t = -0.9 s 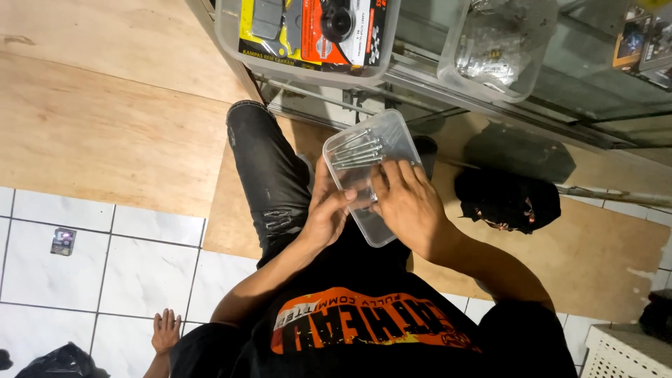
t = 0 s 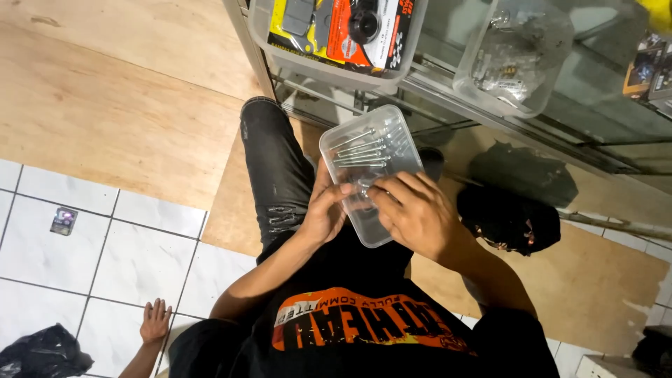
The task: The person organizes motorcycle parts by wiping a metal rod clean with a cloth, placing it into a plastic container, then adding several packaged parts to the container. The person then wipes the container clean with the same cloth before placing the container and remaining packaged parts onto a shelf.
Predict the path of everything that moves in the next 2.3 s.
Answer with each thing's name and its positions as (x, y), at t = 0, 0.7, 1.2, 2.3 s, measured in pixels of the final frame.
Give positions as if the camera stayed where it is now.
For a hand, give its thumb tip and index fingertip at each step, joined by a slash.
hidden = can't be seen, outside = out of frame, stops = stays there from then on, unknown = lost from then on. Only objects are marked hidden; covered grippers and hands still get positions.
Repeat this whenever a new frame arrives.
clear plastic container of bolts: (374, 174) (366, 192) (435, 199) (576, 104)
left hand: (346, 189)/(339, 143) (340, 199)/(339, 155) (409, 181)/(405, 151) (276, 181)/(264, 168)
right hand: (385, 211)/(373, 192) (402, 213)/(397, 177) (466, 227)/(441, 198) (627, 138)/(573, 124)

